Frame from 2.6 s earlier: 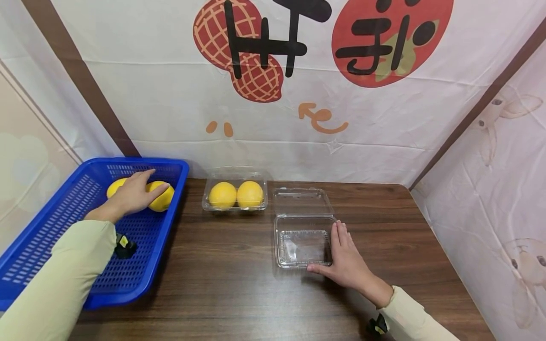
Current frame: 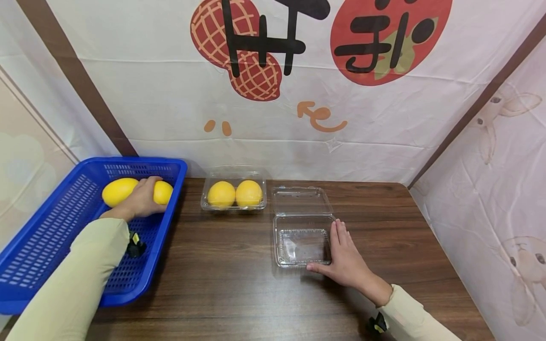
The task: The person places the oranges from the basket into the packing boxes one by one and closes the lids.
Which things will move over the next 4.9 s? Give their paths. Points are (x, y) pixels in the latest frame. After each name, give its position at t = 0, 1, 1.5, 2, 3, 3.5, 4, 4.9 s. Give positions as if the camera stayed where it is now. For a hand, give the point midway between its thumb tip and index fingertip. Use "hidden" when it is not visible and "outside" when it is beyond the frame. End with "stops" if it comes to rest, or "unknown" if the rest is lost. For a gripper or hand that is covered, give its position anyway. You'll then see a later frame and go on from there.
yellow orange: (160, 193) (158, 192) (156, 189) (155, 186) (153, 180) (153, 179) (158, 178) (177, 181)
left hand: (155, 192) (151, 191) (151, 187) (150, 185) (148, 179) (149, 178) (154, 177) (174, 180)

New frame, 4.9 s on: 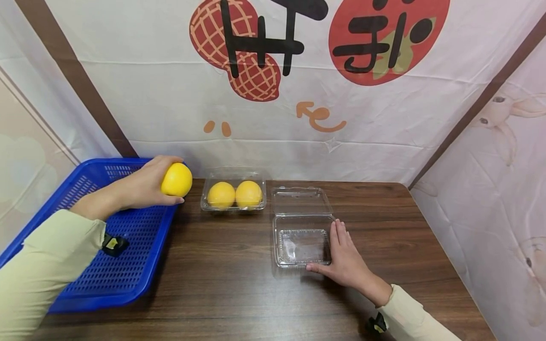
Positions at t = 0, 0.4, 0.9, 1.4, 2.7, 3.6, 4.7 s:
yellow orange: (177, 181) (184, 183) (196, 188) (209, 193) (244, 208) (264, 218) (290, 226)
left hand: (173, 181) (182, 184) (193, 188) (206, 193) (240, 208) (261, 218) (285, 226)

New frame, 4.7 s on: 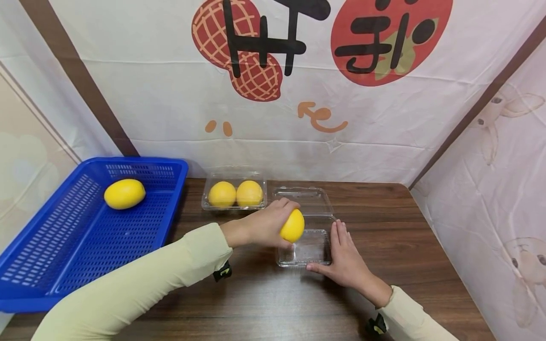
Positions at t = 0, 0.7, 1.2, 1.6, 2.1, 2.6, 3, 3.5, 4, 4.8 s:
yellow orange: (291, 226) (301, 231) (307, 235) (311, 236) (315, 237) (317, 239) (318, 241) stops
left hand: (286, 226) (296, 232) (303, 235) (307, 236) (310, 237) (313, 239) (314, 239) (315, 238) (313, 237) (315, 241)

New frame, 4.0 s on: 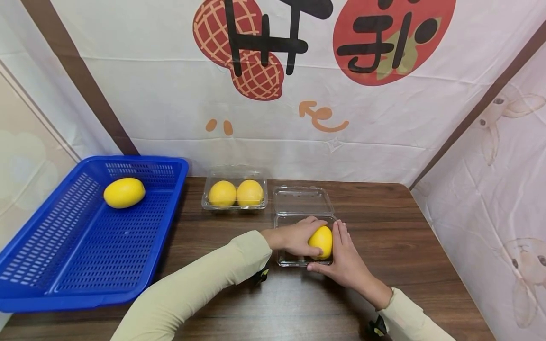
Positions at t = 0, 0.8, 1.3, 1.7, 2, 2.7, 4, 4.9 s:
left hand: (314, 237) (316, 241) (316, 239) (316, 234) (315, 231) (312, 230) (293, 232) unknown

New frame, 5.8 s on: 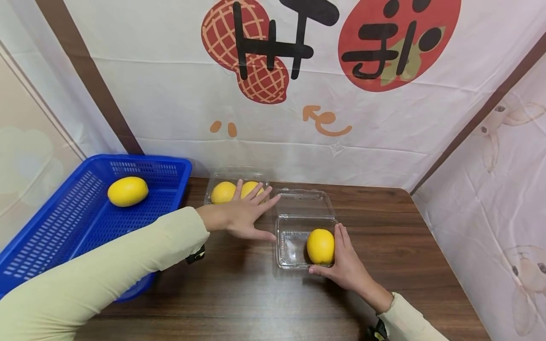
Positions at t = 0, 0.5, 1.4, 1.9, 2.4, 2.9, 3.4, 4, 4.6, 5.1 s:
left hand: (267, 215) (259, 211) (232, 184) (215, 176) unknown

